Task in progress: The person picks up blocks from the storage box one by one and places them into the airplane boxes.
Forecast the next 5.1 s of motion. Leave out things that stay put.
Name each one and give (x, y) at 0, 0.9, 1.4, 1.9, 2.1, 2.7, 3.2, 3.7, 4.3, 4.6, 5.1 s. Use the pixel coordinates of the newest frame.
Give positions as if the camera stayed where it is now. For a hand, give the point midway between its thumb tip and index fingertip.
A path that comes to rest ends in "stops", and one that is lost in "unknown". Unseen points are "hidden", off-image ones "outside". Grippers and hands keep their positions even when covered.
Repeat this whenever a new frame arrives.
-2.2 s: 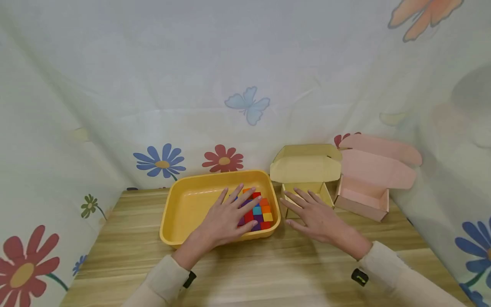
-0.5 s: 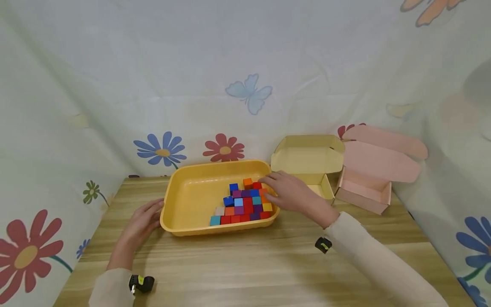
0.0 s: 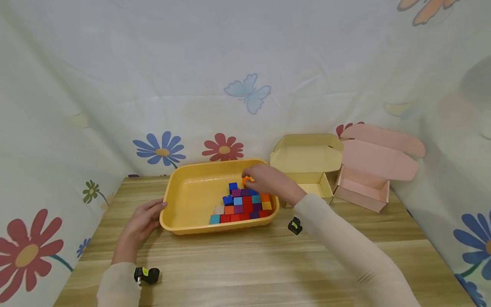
orange block: (248, 181) hidden hidden hidden hidden (265, 170) (287, 176) (296, 183) (291, 193) (293, 193) (296, 196)
right hand: (239, 181) (237, 181) (238, 182) (236, 181) (238, 176) (260, 172) (280, 177) (287, 182) (285, 190) stops

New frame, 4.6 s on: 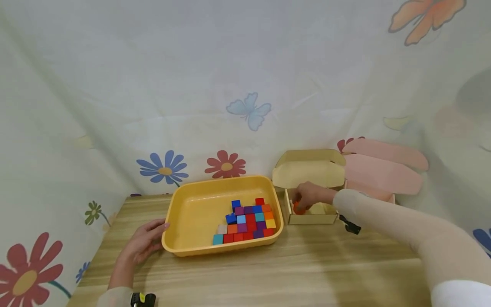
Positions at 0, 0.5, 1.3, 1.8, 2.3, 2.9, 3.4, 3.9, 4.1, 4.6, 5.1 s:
blue block: (236, 204) (236, 204) (236, 204) (236, 204) (236, 204) (236, 204) (236, 205) (238, 205) (238, 205) (237, 202) (239, 190)
right hand: (290, 205) (290, 207) (289, 209) (289, 193) (265, 195) (232, 191) (224, 202) (228, 205) (226, 206) (227, 200) (233, 194)

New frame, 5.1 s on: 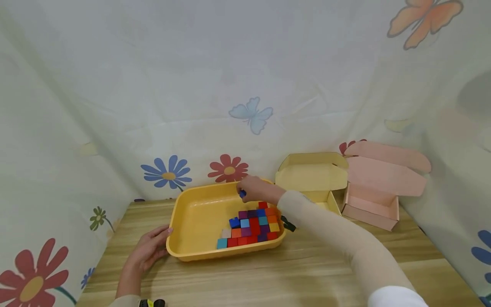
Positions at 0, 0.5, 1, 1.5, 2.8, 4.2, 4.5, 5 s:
blue block: (242, 194) (268, 191) (305, 199) (305, 204) (297, 210) stops
right hand: (236, 198) (261, 193) (295, 199) (294, 203) (289, 196) (226, 222) (227, 223) (220, 223)

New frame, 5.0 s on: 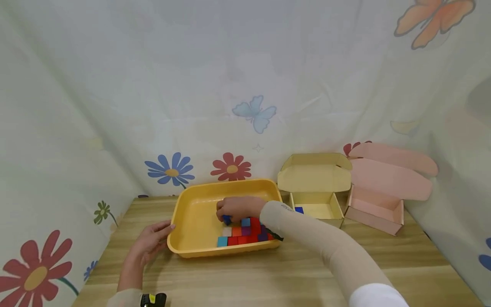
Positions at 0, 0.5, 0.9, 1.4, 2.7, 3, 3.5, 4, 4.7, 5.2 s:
blue block: (227, 219) (225, 218) (221, 214) (229, 197) (298, 194) (300, 201) (297, 203) stops
right hand: (222, 221) (217, 222) (214, 215) (223, 200) (290, 195) (292, 201) (291, 202) (290, 206) (290, 202) (258, 209)

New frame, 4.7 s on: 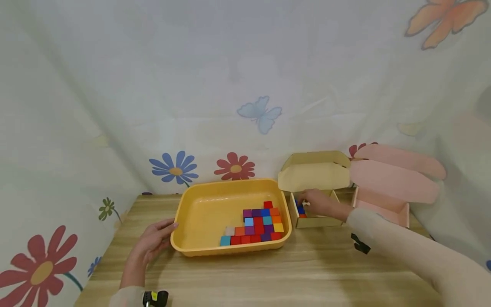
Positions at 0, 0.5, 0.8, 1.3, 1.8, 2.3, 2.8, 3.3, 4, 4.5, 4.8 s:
plain wooden block: (229, 231) (229, 231) (229, 231) (229, 231) (229, 231) (229, 230) (229, 230) (229, 227) (262, 200) (297, 196) (305, 194)
right hand: (294, 203) (262, 209) (235, 222) (222, 228) (220, 233) (222, 235) (223, 235) (224, 231) (254, 204) (288, 198) (296, 198)

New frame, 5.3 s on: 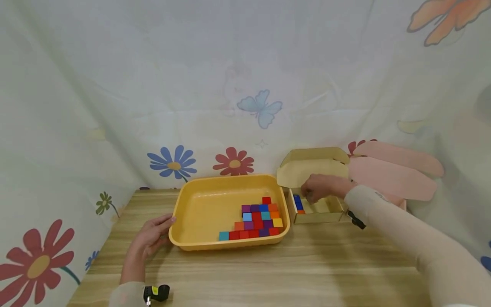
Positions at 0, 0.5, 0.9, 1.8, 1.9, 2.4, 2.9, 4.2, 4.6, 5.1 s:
teal block: (223, 236) (223, 236) (223, 236) (223, 236) (223, 236) (223, 236) (223, 236) (221, 234) (228, 218) (274, 192)

